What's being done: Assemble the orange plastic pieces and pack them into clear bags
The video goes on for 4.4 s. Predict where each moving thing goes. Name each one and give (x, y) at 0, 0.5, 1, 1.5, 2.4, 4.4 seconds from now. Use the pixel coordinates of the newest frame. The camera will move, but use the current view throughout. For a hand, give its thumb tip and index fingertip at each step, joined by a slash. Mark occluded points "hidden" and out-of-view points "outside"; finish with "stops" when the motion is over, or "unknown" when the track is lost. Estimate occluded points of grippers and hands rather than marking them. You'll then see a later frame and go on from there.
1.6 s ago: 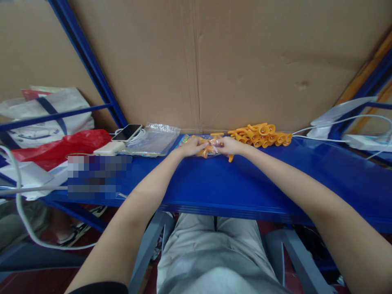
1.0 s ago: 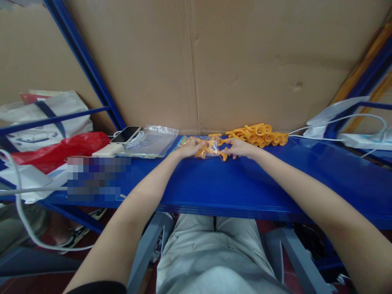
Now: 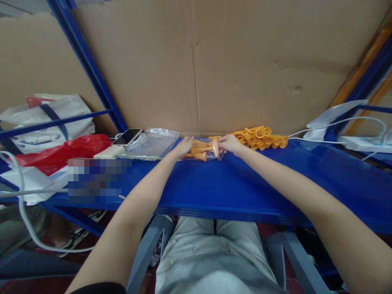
orange plastic horn piece: (211, 147) (209, 148) (203, 148) (202, 146) (202, 146) hidden
left hand: (193, 136)/(194, 140) (191, 137)/(190, 141) (191, 139)/(190, 140) (190, 143)/(192, 141) (186, 141)/(186, 140) (196, 141)/(198, 143)
right hand: (215, 145)/(214, 147) (211, 148)/(211, 148) (207, 151)/(204, 146) (232, 143)/(230, 145) (238, 136)/(237, 130) (239, 150)/(235, 151)

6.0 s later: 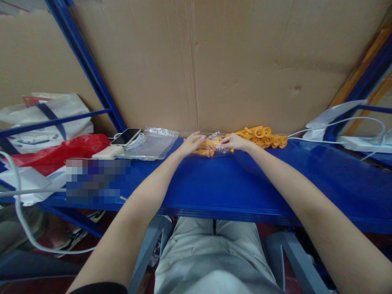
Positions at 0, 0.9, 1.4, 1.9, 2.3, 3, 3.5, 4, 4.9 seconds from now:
clear plastic bag filled with orange pieces: (205, 147) (204, 149) (204, 148) (204, 147) (204, 148) (205, 148) (203, 156) (203, 162) (210, 160)
orange plastic horn piece: (219, 146) (213, 147) (213, 148) (213, 147) (211, 149) hidden hidden hidden hidden
left hand: (205, 137)/(206, 137) (204, 135)/(206, 135) (194, 141)/(189, 136) (193, 132)/(199, 138) (199, 136)/(201, 140) (198, 142)/(199, 144) (201, 142)/(199, 145) (198, 147)/(195, 153) (195, 143)/(194, 145)
right hand: (218, 147)/(216, 148) (210, 147)/(212, 148) (216, 142)/(215, 140) (218, 147)/(219, 146) (214, 149)/(218, 151) (216, 142)/(220, 148) (224, 141)/(225, 145) unknown

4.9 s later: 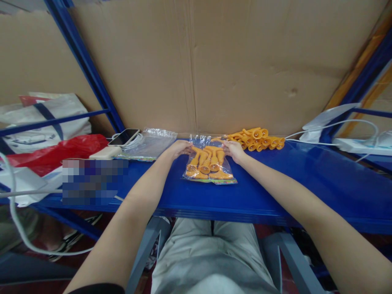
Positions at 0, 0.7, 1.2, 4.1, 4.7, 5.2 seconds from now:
clear plastic bag filled with orange pieces: (208, 162) (207, 165) (203, 164) (314, 150) (319, 151) (319, 151)
left hand: (193, 144)/(193, 146) (192, 148)/(193, 146) (188, 145)/(192, 147) (193, 138)/(198, 140) (194, 139)/(198, 141) (186, 140)/(190, 138)
right hand: (222, 142)/(223, 145) (223, 149)/(223, 147) (222, 146)/(223, 149) (293, 143)/(312, 146) (293, 144)/(318, 144) (298, 143)/(312, 139)

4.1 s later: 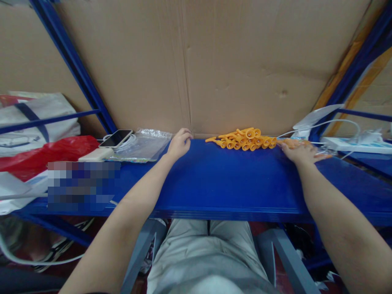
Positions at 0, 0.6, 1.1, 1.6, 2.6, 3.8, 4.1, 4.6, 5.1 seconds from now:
stack of empty clear bags: (143, 146) (143, 146) (143, 146) (143, 146) (142, 147) (169, 146) (149, 151) (140, 153) (139, 150)
clear plastic bag with colorful header: hidden hidden hidden hidden hidden hidden hidden (149, 144) (142, 137)
left hand: (188, 139)/(192, 140) (188, 139)/(193, 141) (180, 140)/(185, 138) (172, 149)/(168, 143) (171, 146)/(165, 146) (187, 151)/(193, 149) (175, 147)/(177, 147) (165, 147)/(167, 146) (151, 132)/(153, 129)
right hand: (284, 143)/(302, 145) (285, 143)/(307, 143) (288, 142)/(302, 138) (247, 132)/(243, 118) (227, 150)/(222, 144) (225, 149)/(218, 144) stops

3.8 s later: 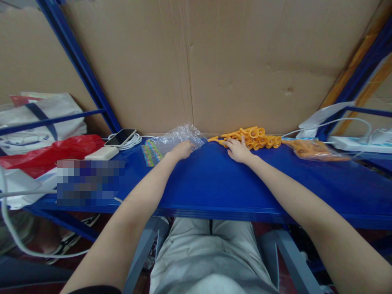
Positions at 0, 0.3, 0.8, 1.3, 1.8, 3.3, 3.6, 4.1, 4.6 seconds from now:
stack of empty clear bags: (171, 145) (152, 150) (143, 151) stops
clear plastic bag with colorful header: hidden hidden (153, 143) (146, 136) (187, 129) (191, 148) (192, 149) (198, 150) (198, 150)
orange plastic horn piece: (218, 140) (218, 140) (218, 140) (218, 140) (217, 144) (224, 143) (219, 146) (211, 151) (201, 151)
left hand: (190, 150)/(195, 148) (178, 145)/(179, 146) (168, 146)/(170, 145) (155, 131)/(156, 128) (196, 141)/(201, 142) (189, 149)/(185, 144) (191, 150)/(186, 144) (196, 149)/(195, 146) (189, 138)/(193, 143)
right hand: (228, 149)/(221, 143) (229, 149)/(221, 142) (229, 149)/(222, 141) (228, 148)/(221, 141) (227, 149)/(224, 143) (233, 143)/(229, 137) (226, 150)/(223, 143) (216, 150)/(215, 147) (209, 152)/(207, 150)

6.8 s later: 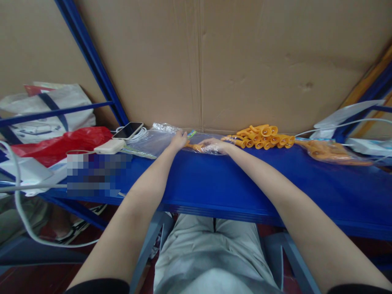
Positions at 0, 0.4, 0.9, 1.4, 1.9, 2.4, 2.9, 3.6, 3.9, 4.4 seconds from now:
orange plastic horn piece: hidden hidden hidden hidden hidden (237, 142) (235, 143) (231, 144) (237, 133) (235, 137)
left hand: (186, 132)/(186, 133) (196, 139)/(196, 134) (198, 139)/(202, 136) unknown
right hand: (200, 151)/(196, 148) (200, 154)/(193, 148) (200, 154)/(194, 149) (200, 153)/(194, 149) (217, 150)/(211, 150) (244, 144)/(241, 142) (237, 145)/(234, 144) (230, 144)/(228, 142) (235, 133)/(233, 130) (242, 136)/(240, 132)

